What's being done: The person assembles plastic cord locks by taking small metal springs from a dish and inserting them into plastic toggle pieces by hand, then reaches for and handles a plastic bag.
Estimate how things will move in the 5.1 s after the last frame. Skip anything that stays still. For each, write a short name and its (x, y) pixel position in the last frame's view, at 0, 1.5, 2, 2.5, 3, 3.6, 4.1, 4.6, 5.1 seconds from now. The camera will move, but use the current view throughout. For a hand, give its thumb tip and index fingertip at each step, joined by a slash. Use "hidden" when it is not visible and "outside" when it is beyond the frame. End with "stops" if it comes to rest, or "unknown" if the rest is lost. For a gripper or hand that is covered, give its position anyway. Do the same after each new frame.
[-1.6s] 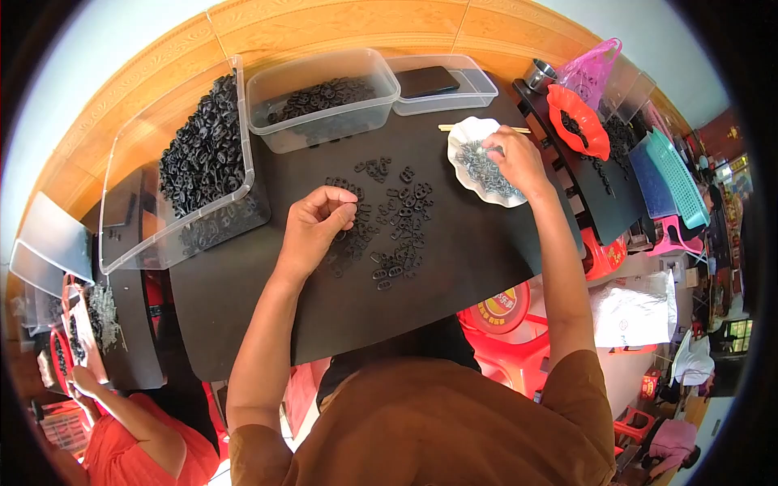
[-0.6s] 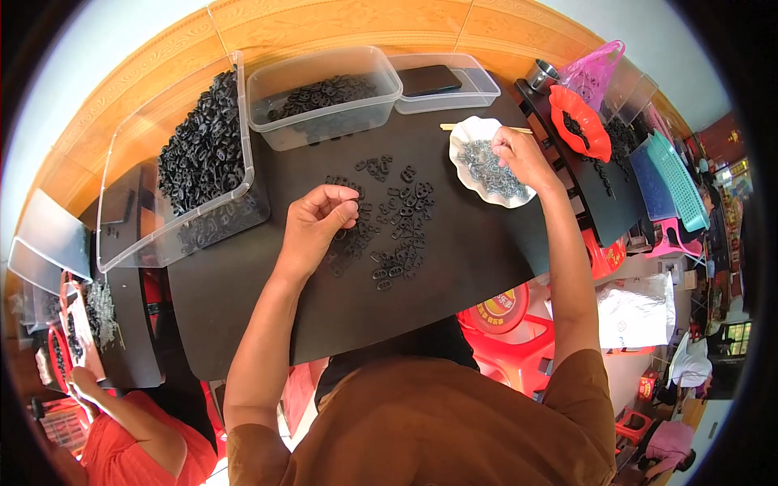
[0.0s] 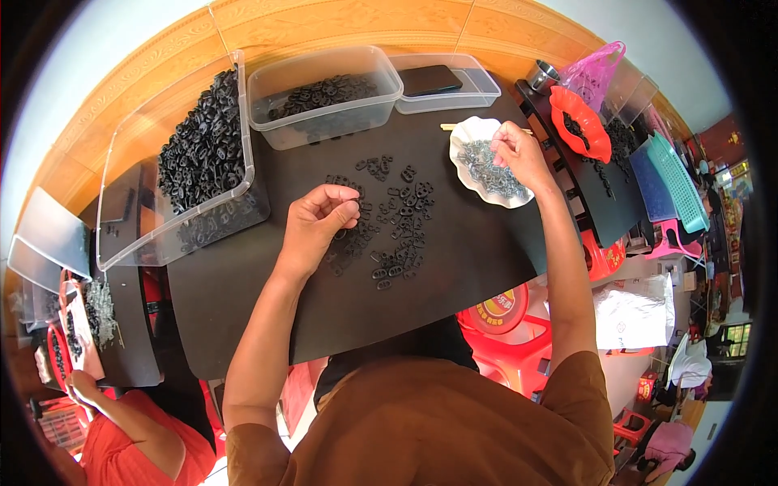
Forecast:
black plastic toggle insert: (359, 200) (364, 201) (364, 204) (358, 190) (394, 156) (407, 147) (401, 153) (378, 182) (372, 188)
black oval cord lock housing: hidden hidden hidden hidden hidden (387, 160) (372, 164) (369, 185) (361, 185)
small metal spring: (492, 149) (368, 198) (366, 203) (358, 190) hidden hidden hidden hidden hidden
left hand: (355, 203)/(356, 199) (365, 210)/(357, 197) (366, 210)/(356, 205) (355, 192)/(352, 182) (349, 170)/(349, 155) (381, 167)/(386, 155) (366, 173)/(368, 158) (366, 192)/(366, 180) (358, 187)/(357, 172)
right hand: (498, 146)/(496, 147) (375, 197)/(374, 191) (371, 202)/(373, 199) (360, 195)/(360, 182) (398, 158)/(398, 155) (415, 145)/(412, 141) (407, 154)/(403, 151) (382, 184)/(379, 180) (378, 189)/(375, 185)

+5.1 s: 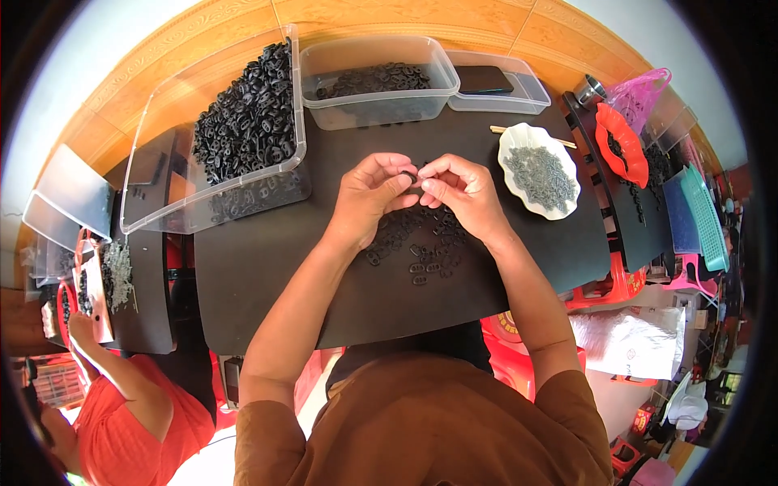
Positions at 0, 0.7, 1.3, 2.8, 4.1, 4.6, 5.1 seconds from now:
black oval cord lock housing: (410, 176) (410, 174) (414, 179) (420, 181) (423, 185) stops
left hand: (406, 178)/(407, 163) (402, 180)/(407, 164) (409, 182)/(415, 169) (415, 186)/(420, 172) (416, 189)/(422, 174) (417, 191)/(418, 184) (420, 189)/(424, 178)
right hand: (426, 183)/(423, 178) (424, 187)/(424, 181) (425, 189)/(425, 184) (428, 191)/(434, 191) (431, 192)/(436, 183) (435, 196)/(426, 179) (431, 194)/(431, 177)

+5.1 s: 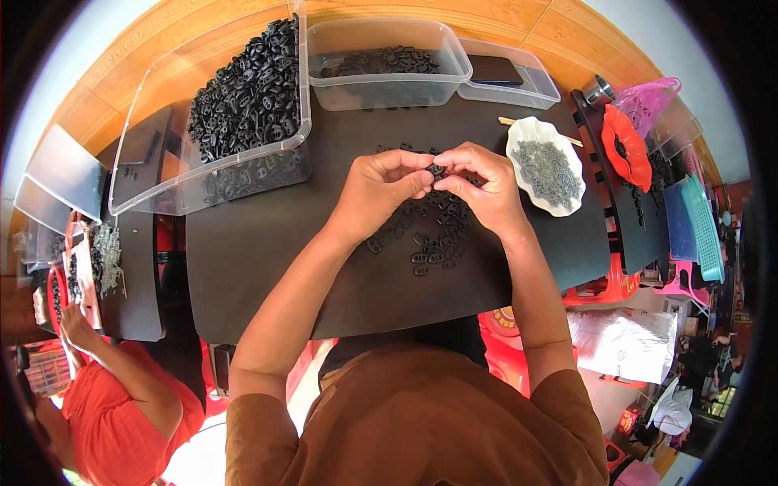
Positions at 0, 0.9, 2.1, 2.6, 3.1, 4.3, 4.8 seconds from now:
black plastic toggle insert: hidden hidden hidden hidden hidden (425, 239) (426, 205)
left hand: (427, 176)/(432, 165) (432, 181)/(436, 157) (427, 180)/(434, 154) (432, 182)/(437, 159) (429, 171)/(435, 155) (415, 242)/(426, 230) (420, 210)/(422, 209)
right hand: (439, 182)/(440, 164) (440, 180)/(440, 162) (442, 175)/(442, 158) (441, 179)/(453, 167) (439, 170)/(447, 164) (540, 174)/(540, 167) (552, 163)/(552, 162)

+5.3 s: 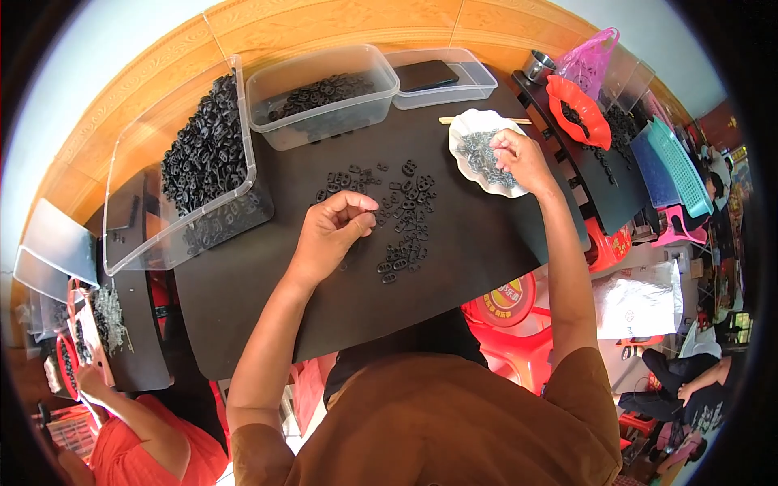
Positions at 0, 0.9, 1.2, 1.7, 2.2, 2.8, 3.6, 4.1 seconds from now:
black plastic toggle insert: (376, 213) (496, 147) (480, 150) (446, 158) (383, 175) (379, 175) (380, 181) (382, 182)
small metal spring: hidden (502, 146) (509, 144) (463, 153) (387, 172) (385, 171) (381, 180) (383, 181)
left hand: (370, 216)/(374, 210) (493, 149)/(490, 151) (485, 154)/(485, 151) (440, 156)/(438, 151) (375, 177)/(376, 171) (376, 185)/(372, 172) stops
right hand: (499, 153)/(496, 151) (507, 143)/(507, 141) (511, 145)/(511, 141) (467, 153)/(465, 146) (392, 173)/(386, 169) (391, 164)/(391, 161) (383, 179)/(385, 176) (389, 179)/(385, 177)

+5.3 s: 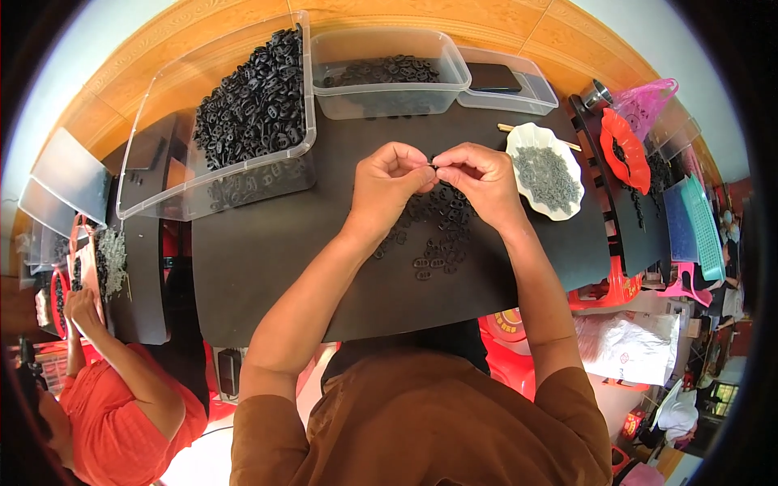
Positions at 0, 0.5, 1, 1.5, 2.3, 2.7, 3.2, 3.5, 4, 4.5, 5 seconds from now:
black plastic toggle insert: (434, 166) (455, 143) (488, 129) (438, 166) (429, 172) (432, 173) (432, 168) (432, 167) (432, 165) (435, 169) (431, 172)
black oval cord lock housing: hidden hidden (454, 174) (417, 162) (422, 166) (426, 169) (430, 168) (431, 167) (430, 165) (433, 169) (430, 172)
left hand: (431, 169)/(424, 162) (453, 145)/(448, 137) (445, 174)/(455, 166) (413, 169)/(412, 159) (412, 166)/(413, 153) (417, 172)/(418, 160) (423, 175)/(426, 165) stops
right hand: (442, 170)/(438, 164) (459, 149)/(456, 139) (494, 132)/(492, 129) (444, 165)/(441, 163) (435, 178)/(438, 174) (436, 180)/(439, 176) (435, 177)/(436, 159) (438, 175)/(431, 159) (438, 176)/(434, 157) (439, 177)/(439, 162) (436, 183)/(433, 161)

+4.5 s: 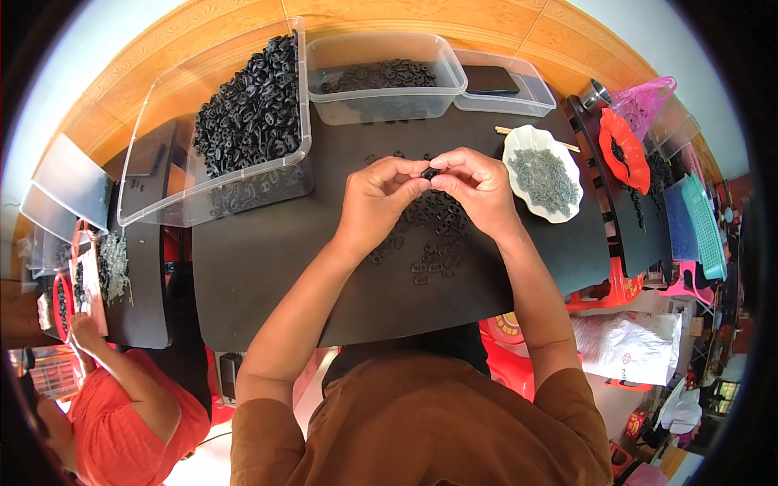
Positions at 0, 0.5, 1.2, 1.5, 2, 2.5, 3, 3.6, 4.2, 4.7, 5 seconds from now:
black plastic toggle insert: (432, 174) (427, 177) (430, 175) (431, 177) (433, 183) (434, 67) hidden hidden hidden hidden hidden
black oval cord lock housing: (429, 174) (426, 177) (428, 175) (430, 177) (433, 183) (432, 67) hidden hidden hidden hidden hidden
left hand: (424, 184)/(425, 169) (420, 181)/(423, 171) (423, 188)/(425, 164) (423, 190)/(426, 165) (428, 193)/(432, 172) (387, 168)/(387, 135) (417, 177)/(420, 154) (422, 168)/(427, 164) (425, 176)/(425, 173) (433, 179)/(434, 175) (437, 179)/(440, 175)
right hand: (436, 182)/(435, 167) (433, 188)/(429, 166) (435, 185)/(433, 165) (437, 186)/(436, 167) (437, 192)/(443, 179) (438, 73)/(437, 65) (534, 136)/(535, 129) (541, 178)/(540, 172) (555, 173)/(549, 170) stops

